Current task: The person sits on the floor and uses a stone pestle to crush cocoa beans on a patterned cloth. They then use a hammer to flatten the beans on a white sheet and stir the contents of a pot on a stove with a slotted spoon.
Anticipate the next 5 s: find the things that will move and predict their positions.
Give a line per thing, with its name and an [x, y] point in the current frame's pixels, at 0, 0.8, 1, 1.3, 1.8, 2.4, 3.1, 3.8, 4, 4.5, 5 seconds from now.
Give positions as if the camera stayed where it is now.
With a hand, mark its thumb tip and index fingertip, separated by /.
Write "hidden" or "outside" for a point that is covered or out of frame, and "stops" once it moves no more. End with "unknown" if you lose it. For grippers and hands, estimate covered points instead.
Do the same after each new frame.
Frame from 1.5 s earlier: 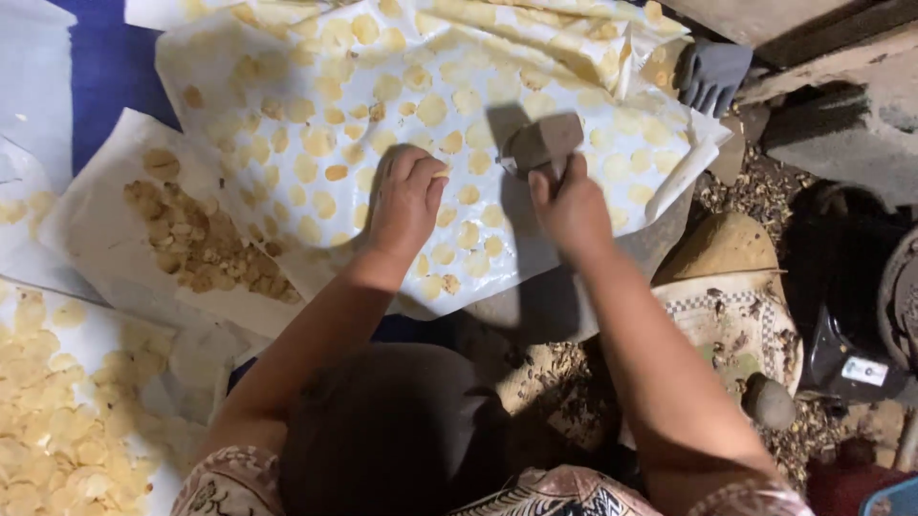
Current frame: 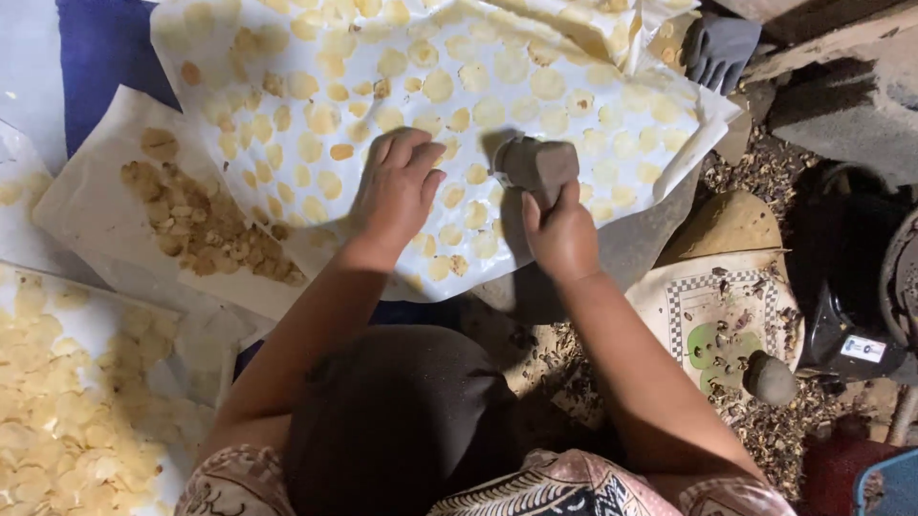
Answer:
hammer with square metal head: [545, 178] [659, 111] [523, 150] [535, 139] [539, 137] [581, 306] [658, 279] [691, 223] [590, 242] [594, 232] [598, 230]
left hand: [447, 176]/[443, 148] [487, 148]/[485, 146] [463, 152]/[461, 148] [440, 172]/[436, 157] [438, 171]/[437, 159] [421, 174]/[419, 163] [536, 217]/[553, 187] [528, 187]/[521, 120] [525, 191]/[518, 121] [515, 189]/[501, 118] [515, 199]/[515, 126]
right hand: [528, 200]/[557, 190] [615, 146]/[619, 157] [520, 173]/[546, 179] [524, 164]/[547, 155] [522, 171]/[553, 171] [554, 322]/[581, 331] [626, 273]/[614, 259] [644, 241]/[675, 224] [572, 251]/[612, 243] [576, 249]/[603, 245] [578, 258]/[600, 256]

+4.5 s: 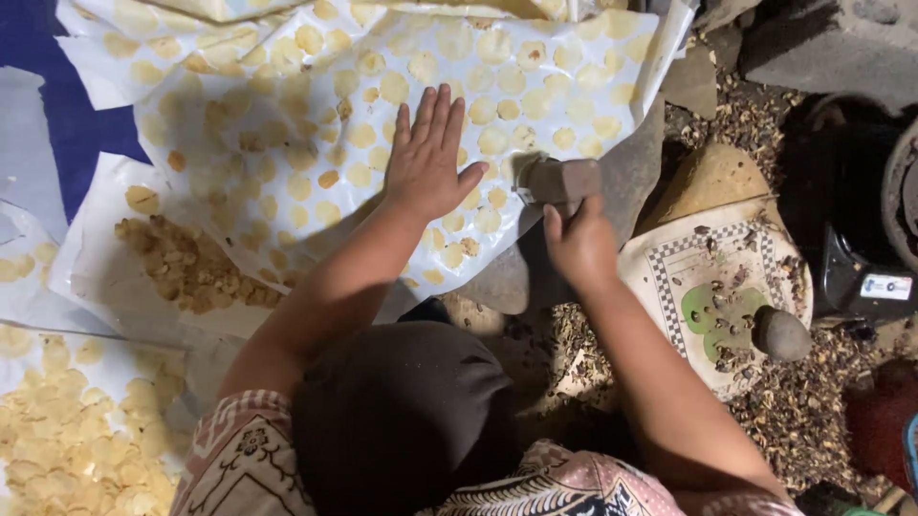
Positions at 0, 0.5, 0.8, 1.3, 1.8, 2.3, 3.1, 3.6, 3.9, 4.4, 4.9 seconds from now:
hammer with square metal head: [562, 189] [568, 186] [588, 208] stops
metal slotted spoon: hidden outside outside [903, 258] outside outside outside outside outside outside outside
left hand: [482, 164]/[452, 97] [482, 174]/[466, 102] [484, 168]/[477, 98] [604, 250]/[652, 119] [572, 390]/[595, 331] [584, 388]/[615, 335] [570, 389]/[603, 331] stops
right hand: [553, 210]/[582, 200] [558, 219]/[585, 213] [796, 291]/[813, 294] [883, 313]/[872, 350] [903, 343]/outside [883, 327]/[876, 312] [868, 324]/[869, 306] [877, 335]/[904, 312] [874, 330]/[897, 310] [889, 341]/[910, 320] [851, 313]/[859, 294]

